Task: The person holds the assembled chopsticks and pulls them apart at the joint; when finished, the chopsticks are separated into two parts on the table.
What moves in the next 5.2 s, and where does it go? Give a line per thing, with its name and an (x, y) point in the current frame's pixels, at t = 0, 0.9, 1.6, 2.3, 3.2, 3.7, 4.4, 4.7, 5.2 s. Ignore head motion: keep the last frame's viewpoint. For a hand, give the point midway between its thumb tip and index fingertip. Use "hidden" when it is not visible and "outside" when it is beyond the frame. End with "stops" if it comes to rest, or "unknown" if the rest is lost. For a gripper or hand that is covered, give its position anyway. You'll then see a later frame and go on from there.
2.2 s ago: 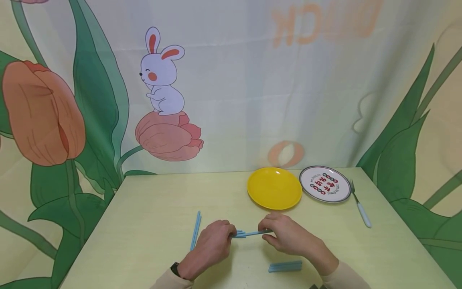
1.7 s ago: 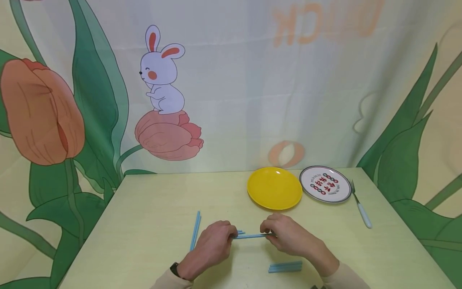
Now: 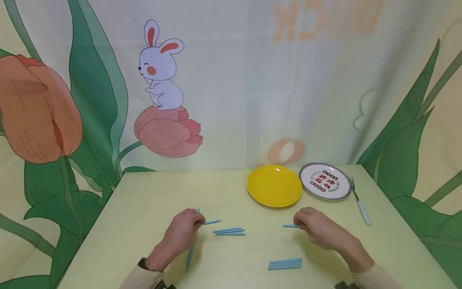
blue chopstick tip half: hidden (221, 227) (224, 226) (227, 224) (229, 223) (230, 223) (228, 225) stops
blue chopstick handle half: hidden (282, 233) (282, 237) (281, 242) (281, 248) (282, 252) stops

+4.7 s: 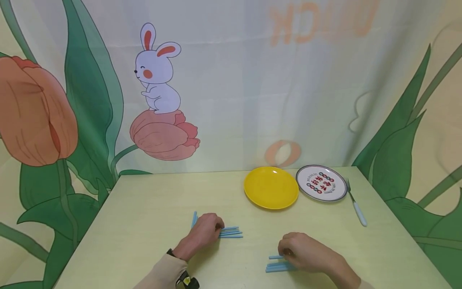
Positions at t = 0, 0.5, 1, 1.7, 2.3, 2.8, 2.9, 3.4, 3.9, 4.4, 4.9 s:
left hand: (223, 223) (222, 224) (222, 224) (222, 223) (220, 223) (218, 227) (217, 227) (215, 229) (212, 232) (211, 236) (208, 238)

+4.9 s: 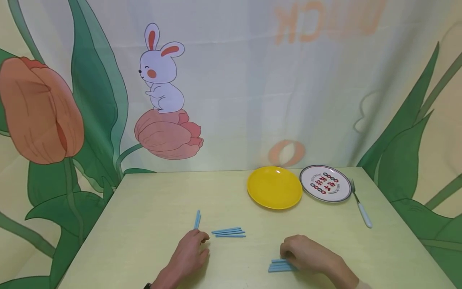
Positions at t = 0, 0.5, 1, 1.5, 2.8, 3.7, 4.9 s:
blue chopstick tip half: hidden hidden hidden hidden (189, 249) (198, 230) (229, 223)
blue chopstick handle half: (198, 224) (198, 224) (198, 224) (197, 228) (196, 228) (214, 215) (251, 223)
left hand: (210, 237) (206, 240) (205, 241) (202, 241) (192, 241) (203, 222) (229, 216)
right hand: (280, 251) (279, 252) (279, 252) (279, 252) (279, 249) (270, 229) (255, 217)

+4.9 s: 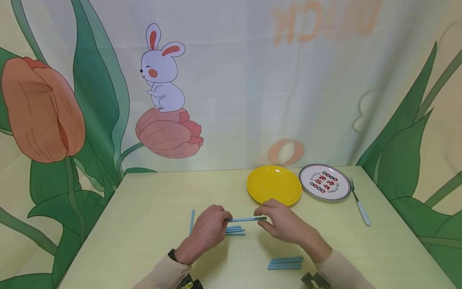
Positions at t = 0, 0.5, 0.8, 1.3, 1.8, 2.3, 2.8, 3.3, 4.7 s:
blue chopstick tip half: (230, 221) (231, 223) (223, 220) (212, 217) (219, 218) (223, 218) (224, 219) (225, 222) (228, 226)
blue chopstick handle half: (251, 219) (251, 222) (261, 221) (278, 218) (278, 223) (280, 230) (281, 234) (280, 241) (284, 250)

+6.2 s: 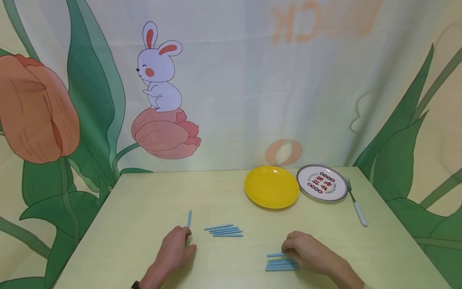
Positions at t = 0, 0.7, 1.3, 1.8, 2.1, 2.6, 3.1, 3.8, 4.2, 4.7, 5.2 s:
blue chopstick tip half: hidden hidden hidden hidden hidden (187, 245) (190, 241) (197, 233) (204, 228) (215, 225) (222, 225)
blue chopstick handle half: (188, 224) (188, 224) (187, 227) (188, 227) (190, 224) (195, 222) (199, 219) (211, 214) (221, 214) (236, 218) (245, 219)
left hand: (196, 232) (191, 239) (190, 239) (189, 238) (190, 236) (191, 234) (194, 231) (201, 225) (206, 222) (215, 220) (221, 219)
right hand: (280, 246) (280, 246) (280, 249) (281, 250) (281, 250) (281, 249) (280, 246) (275, 235) (269, 228) (263, 222) (256, 220)

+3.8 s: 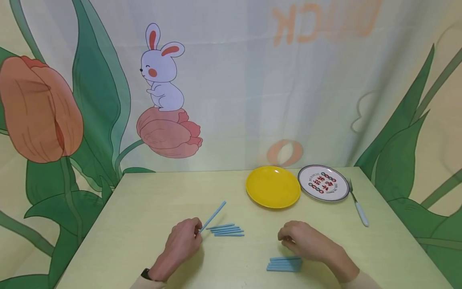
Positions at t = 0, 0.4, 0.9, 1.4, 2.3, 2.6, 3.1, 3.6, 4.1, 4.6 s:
blue chopstick tip half: (199, 232) (206, 228) (217, 225) (224, 224) (232, 227) (232, 228) (232, 227) (224, 222) (216, 217) (217, 218)
blue chopstick handle half: (214, 214) (225, 214) (240, 218) (248, 219) (254, 226) (254, 226) (254, 227) (266, 229) (279, 231) (280, 235)
left hand: (203, 225) (208, 221) (217, 219) (223, 218) (231, 221) stops
right hand: (276, 235) (271, 228) (265, 222) (258, 220) stops

